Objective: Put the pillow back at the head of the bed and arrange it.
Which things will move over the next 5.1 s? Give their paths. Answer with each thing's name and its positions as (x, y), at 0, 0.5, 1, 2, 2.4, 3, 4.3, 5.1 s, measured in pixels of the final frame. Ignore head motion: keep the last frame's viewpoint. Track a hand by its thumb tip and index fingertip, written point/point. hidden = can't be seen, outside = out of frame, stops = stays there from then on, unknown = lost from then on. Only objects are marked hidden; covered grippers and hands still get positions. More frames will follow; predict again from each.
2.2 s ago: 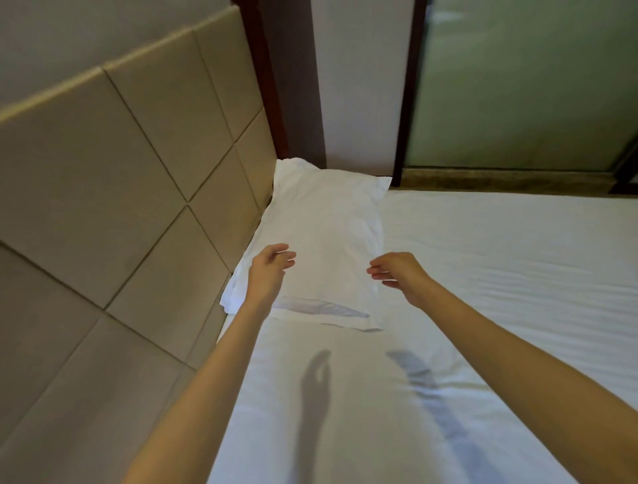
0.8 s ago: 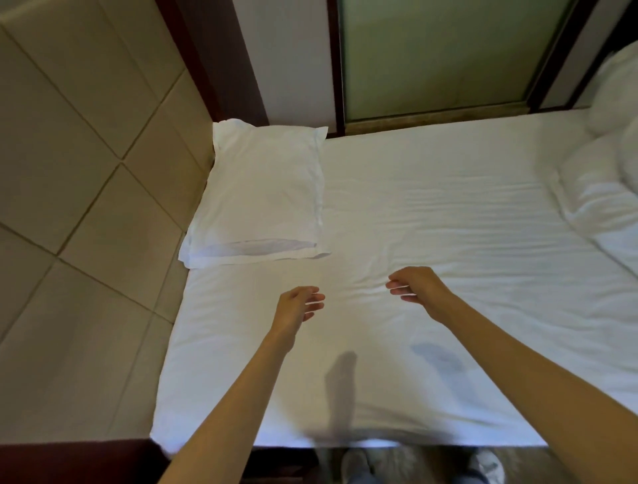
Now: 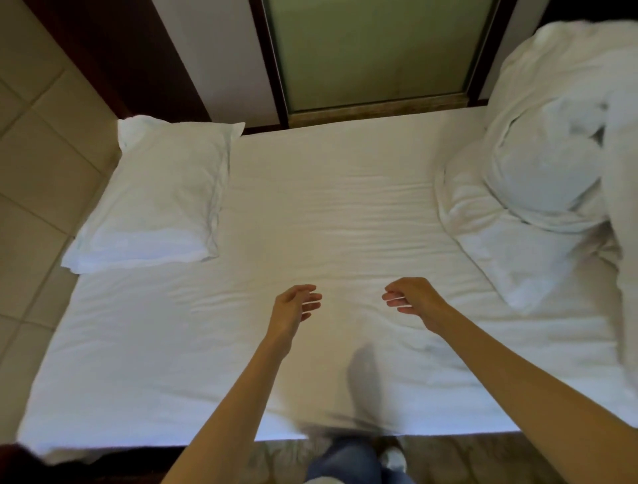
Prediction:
white pillow: (628, 250) (628, 250) (628, 250) (628, 250) (619, 280) (614, 276) (542, 374) (409, 378)
left hand: (306, 292)/(318, 291) (364, 258)/(373, 257) (474, 261)/(485, 260) (624, 262)/(610, 260) outside outside (606, 441)/(629, 439) outside/(406, 479)
right hand: (391, 288)/(385, 292) (433, 263)/(430, 265) (542, 254)/(541, 256) outside outside outside outside (513, 313)/(493, 303)

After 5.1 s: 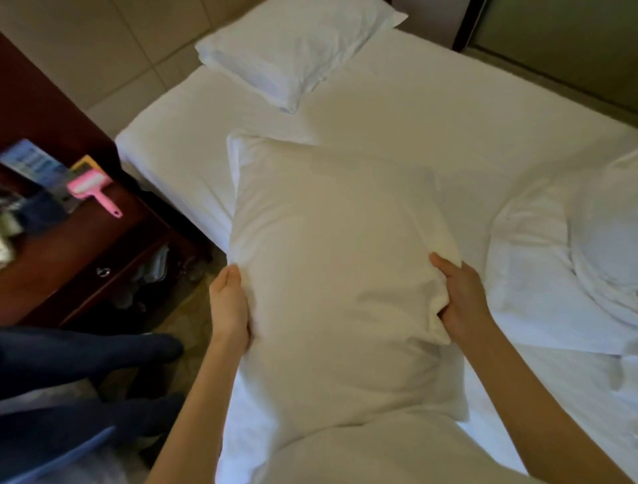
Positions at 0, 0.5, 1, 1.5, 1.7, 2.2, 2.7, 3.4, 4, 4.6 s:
white pillow: (344, 294) (188, 225) (160, 157) (166, 98) (156, 82) (133, 51) (152, 73) (149, 68) (179, 90) (166, 70)
left hand: (236, 268)/(252, 273) (118, 214)/(135, 219) (102, 164)/(119, 165) (119, 102)/(130, 103) (116, 78)/(128, 81) (114, 32)/(117, 34) (127, 103)/(118, 96) (155, 80)/(167, 76) (181, 103)/(177, 88) (177, 68)/(182, 57)
right hand: (427, 254)/(425, 246) (279, 198)/(286, 192) (238, 139)/(247, 137) (238, 93)/(250, 100) (226, 79)/(237, 85) (189, 73)/(196, 82) (174, 115)/(185, 126) (194, 118)/(215, 119) (190, 110)/(206, 100) (189, 89)/(196, 76)

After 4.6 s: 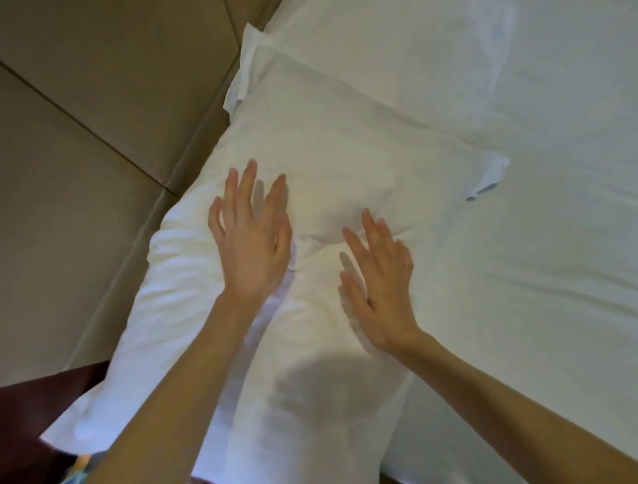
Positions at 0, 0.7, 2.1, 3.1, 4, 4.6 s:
white pillow: (304, 264) (309, 250) (279, 262) (265, 260) (237, 224) (237, 224)
left hand: (279, 213)/(278, 177) (210, 186)/(188, 200) (266, 339)/(240, 300) (394, 403)/(397, 383) outside outside
right hand: (346, 269)/(346, 227) (416, 227)/(446, 215) (370, 339)/(343, 347) (456, 403)/(459, 413) outside outside

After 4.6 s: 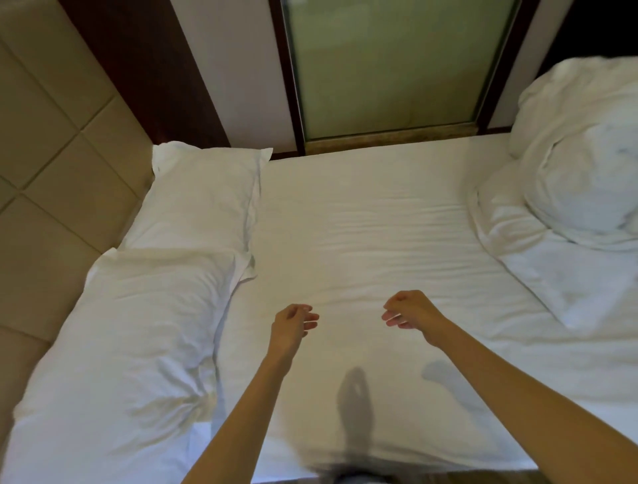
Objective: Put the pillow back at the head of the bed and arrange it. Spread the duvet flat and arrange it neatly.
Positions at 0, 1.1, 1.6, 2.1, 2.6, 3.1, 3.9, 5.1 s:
white duvet: (568, 185) (568, 185) (568, 185) (568, 185) outside outside outside outside
left hand: (305, 309)/(314, 311) (534, 332)/(538, 335) (587, 297)/(588, 298) (585, 247)/(578, 246) (617, 128)/(578, 119) (615, 164)/(598, 166) outside/(615, 161) outside
right hand: (389, 307)/(387, 311) (637, 345)/outside outside outside outside outside (625, 214)/(601, 210) outside

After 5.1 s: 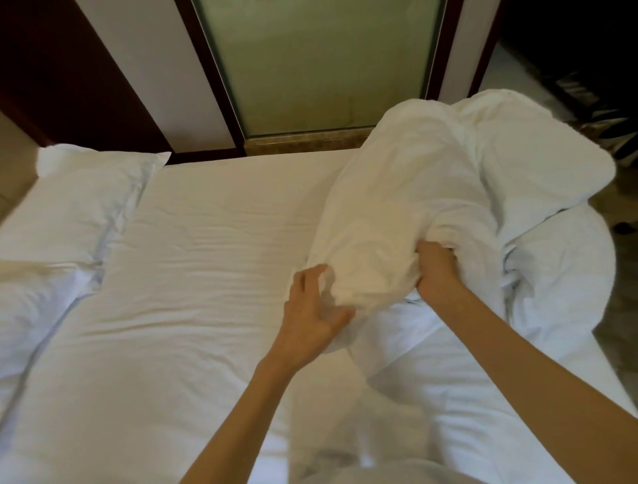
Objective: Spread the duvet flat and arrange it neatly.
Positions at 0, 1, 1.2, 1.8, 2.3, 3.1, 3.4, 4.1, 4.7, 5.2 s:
white duvet: (464, 225) (458, 229) (453, 228) (444, 233) (427, 233) (436, 247) (431, 238) (319, 264) (328, 253) (340, 249)
left hand: (356, 308)/(329, 266) (249, 275)/(261, 270) (325, 291)/(308, 240) (316, 280)/(313, 260) (250, 305)/(253, 303) (330, 220)/(323, 220) (275, 223)/(279, 231) (21, 356)/(25, 357) (219, 332)/(217, 316) (329, 287)/(330, 305)
right hand: (414, 253)/(409, 250) (429, 262)/(424, 266) (399, 255)/(392, 248) (421, 179)/(436, 198) (351, 209)/(342, 207) (300, 281)/(310, 292) (402, 262)/(424, 253) (391, 276)/(401, 269) (339, 290)/(348, 281) (394, 307)/(433, 262)

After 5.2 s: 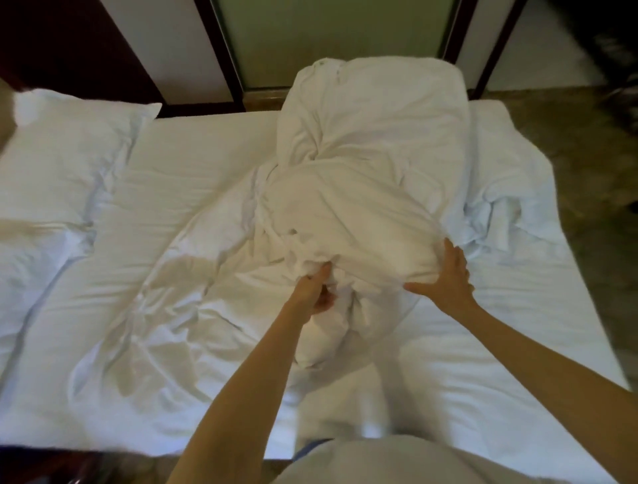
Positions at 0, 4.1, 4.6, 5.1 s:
white duvet: (344, 220) (412, 254) (479, 254) (488, 266)
left hand: (333, 263)/(333, 282) (440, 291)/(442, 292) outside outside
right hand: (400, 287)/(446, 241) outside/(631, 466) (636, 482)/(616, 477) outside

